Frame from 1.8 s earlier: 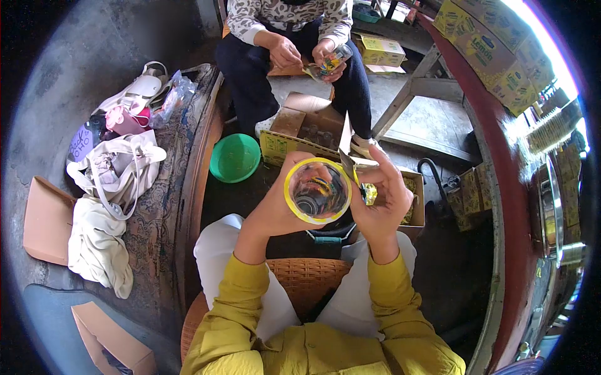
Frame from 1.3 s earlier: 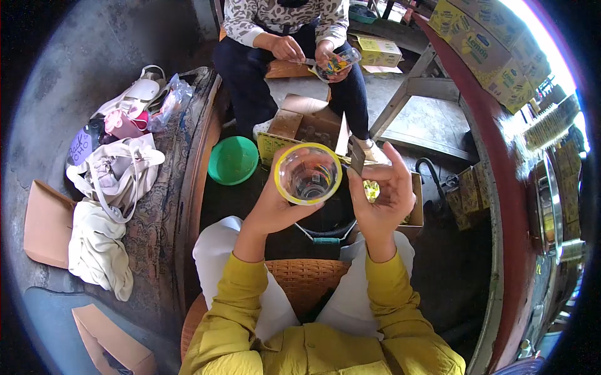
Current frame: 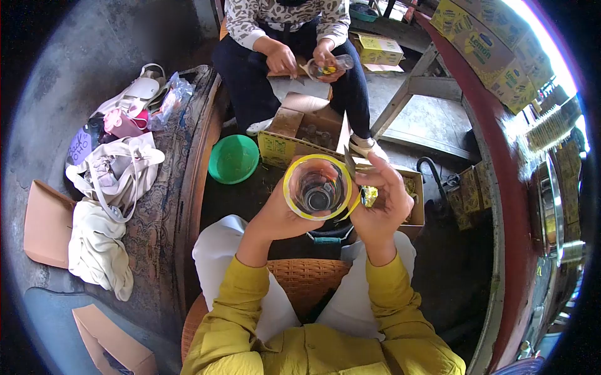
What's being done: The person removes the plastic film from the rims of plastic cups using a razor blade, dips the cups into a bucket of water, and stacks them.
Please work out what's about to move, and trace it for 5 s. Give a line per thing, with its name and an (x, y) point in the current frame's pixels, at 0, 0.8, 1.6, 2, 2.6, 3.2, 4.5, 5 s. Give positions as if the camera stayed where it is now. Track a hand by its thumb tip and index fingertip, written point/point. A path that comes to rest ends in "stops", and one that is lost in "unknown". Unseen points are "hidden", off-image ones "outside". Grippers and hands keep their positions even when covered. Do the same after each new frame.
clear plastic cup with yellow rim: (317, 189) (312, 187) (322, 175) (325, 178) (333, 182) (319, 207) (310, 218) (317, 219)
gray razor blade: (350, 163) (365, 156) (394, 197) (398, 203) (397, 157) (343, 190) (332, 203) (354, 183)
left hand: (330, 219)/(326, 166) (308, 202)/(314, 152) (327, 187)/(320, 155) (330, 193)/(322, 158) (334, 206)/(336, 161) (314, 236)/(326, 174) (323, 258)/(327, 187) (328, 265)/(335, 189)
right hand: (349, 178)/(367, 157) (357, 173)/(374, 157) (401, 204)/(401, 186) (398, 202)/(402, 192) (397, 165)/(400, 157) (376, 199)/(365, 183) (363, 213)/(352, 199) (371, 191)/(373, 186)

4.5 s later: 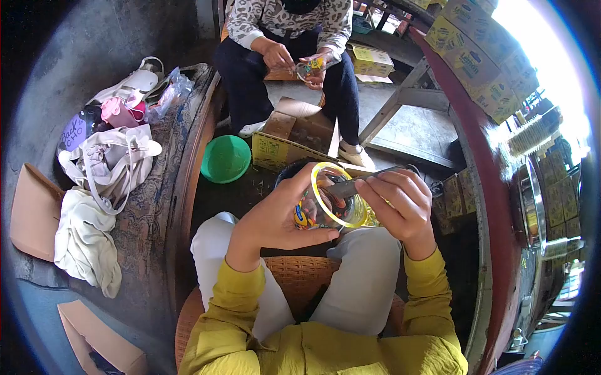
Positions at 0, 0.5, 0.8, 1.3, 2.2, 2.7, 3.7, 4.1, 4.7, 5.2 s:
clear plastic cup with yellow rim: (326, 201) (333, 202) (330, 196) (331, 198) (330, 188) (315, 180) (315, 198) (319, 201) (319, 208) (317, 207)
gray razor blade: (344, 188) (363, 172) (360, 148) (345, 154) (358, 150) (363, 148) (338, 175) (339, 180) (339, 188) (353, 182)
left hand: (337, 237)/(340, 174) (342, 243)/(348, 176) (337, 232)/(340, 166) (338, 227)/(341, 168) (333, 219)/(330, 158) (317, 214)/(315, 147) (324, 235)/(323, 169) (329, 235)/(330, 174) (330, 236)/(335, 186) (329, 235)/(336, 181)
right hand: (370, 199)/(363, 184) (376, 179)/(379, 174) (379, 171)/(371, 160) (353, 175)/(355, 166) (334, 178)/(340, 176) (369, 157)/(374, 154) (361, 189)/(358, 175) (361, 194)/(359, 180) (359, 196)/(355, 169) (374, 180)/(374, 153)

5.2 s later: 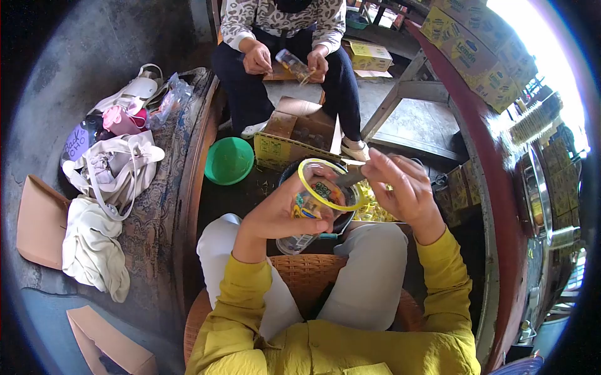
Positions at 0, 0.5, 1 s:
clear plastic cup with yellow rim: (316, 203) (321, 207) (325, 214)
gray razor blade: (350, 177) (350, 185) (346, 191)
left hand: (329, 231)/(335, 177) (331, 233)/(341, 184) (335, 230)/(355, 190)
right hand: (372, 174)/(369, 147) (373, 179)/(367, 153) (372, 190)/(364, 163)

